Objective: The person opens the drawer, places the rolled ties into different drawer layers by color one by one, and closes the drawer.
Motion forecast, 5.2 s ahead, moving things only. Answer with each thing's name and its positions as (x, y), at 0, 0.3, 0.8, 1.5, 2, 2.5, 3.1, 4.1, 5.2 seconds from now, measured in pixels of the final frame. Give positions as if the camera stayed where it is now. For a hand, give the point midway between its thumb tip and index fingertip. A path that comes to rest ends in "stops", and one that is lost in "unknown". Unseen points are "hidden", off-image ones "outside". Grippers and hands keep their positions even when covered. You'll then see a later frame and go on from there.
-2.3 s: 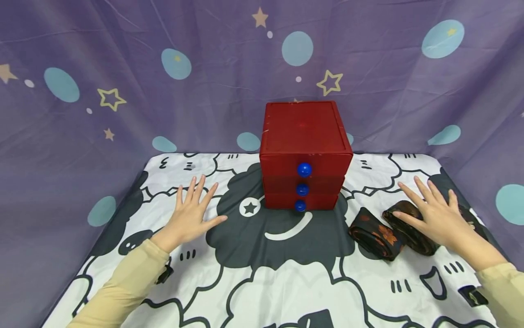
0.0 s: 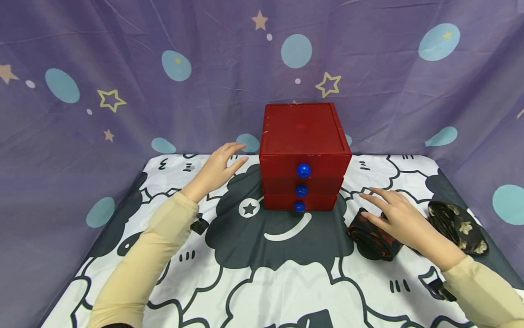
left hand: (241, 153) (246, 147) (252, 140) (260, 138) stops
right hand: (356, 206) (351, 206) (338, 202) (322, 191) (314, 180) (304, 172) (298, 171) (295, 172) (296, 182)

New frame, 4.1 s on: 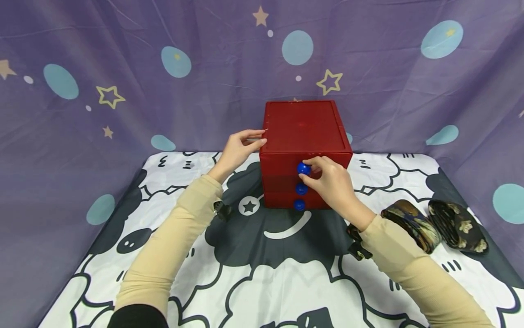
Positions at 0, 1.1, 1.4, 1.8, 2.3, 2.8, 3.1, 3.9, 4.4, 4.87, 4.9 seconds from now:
red drawer with blue knob: (305, 166) (306, 175) (306, 177) (306, 182) (306, 187) (307, 193) (307, 197) (308, 207) (310, 211) stops
right hand: (296, 170) (296, 180) (297, 183) (297, 189) (297, 195) (297, 201) (297, 205) (299, 216) (300, 221) stops

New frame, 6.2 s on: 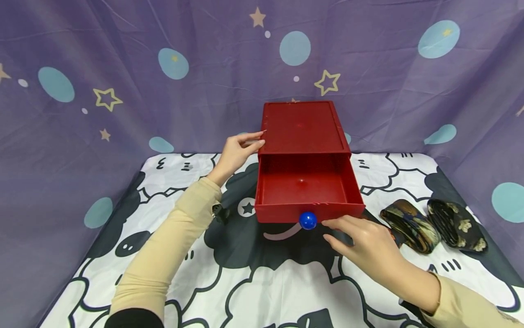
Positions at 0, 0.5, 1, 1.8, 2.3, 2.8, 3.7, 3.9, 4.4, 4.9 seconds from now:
rolled dark tie with orange leaves: (376, 220) (376, 220) (376, 220) (376, 220) (376, 220) (376, 220) (372, 234) stops
right hand: (319, 232) (334, 242) (346, 240) (359, 228) (362, 223) (365, 219) (364, 226) (363, 227) (360, 229) (359, 230)

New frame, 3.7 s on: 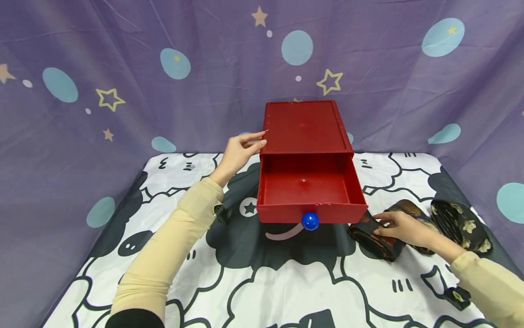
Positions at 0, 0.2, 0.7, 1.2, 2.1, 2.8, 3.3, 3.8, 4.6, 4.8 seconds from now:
rolled dark tie with orange leaves: (376, 235) (374, 235) (373, 235) (373, 235) (371, 237) (371, 241) (381, 240) (391, 230) (403, 213) (403, 204)
right hand: (367, 226) (365, 227) (363, 229) (361, 230) (360, 231) (358, 236) (366, 234) (377, 223) (389, 198) (389, 192)

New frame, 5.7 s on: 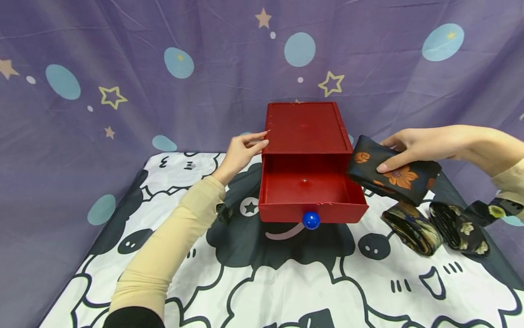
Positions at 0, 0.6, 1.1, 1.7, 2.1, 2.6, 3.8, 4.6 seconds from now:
rolled dark tie with orange leaves: (394, 171) (362, 172) (342, 177) (332, 179) (328, 178) (322, 180) (314, 182) (313, 183)
right hand: (368, 164) (339, 166) (322, 175) (313, 177) (309, 176) (304, 176) (298, 175) (305, 170)

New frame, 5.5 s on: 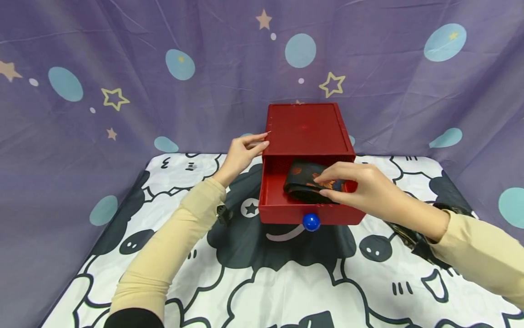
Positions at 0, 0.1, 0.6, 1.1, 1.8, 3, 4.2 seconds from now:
red drawer with blue knob: (313, 214) (313, 214) (313, 214) (313, 214) (313, 214) (313, 214) (312, 196)
right hand: (314, 191) (312, 194) (315, 211) (313, 221) (311, 230) (303, 228) (303, 207)

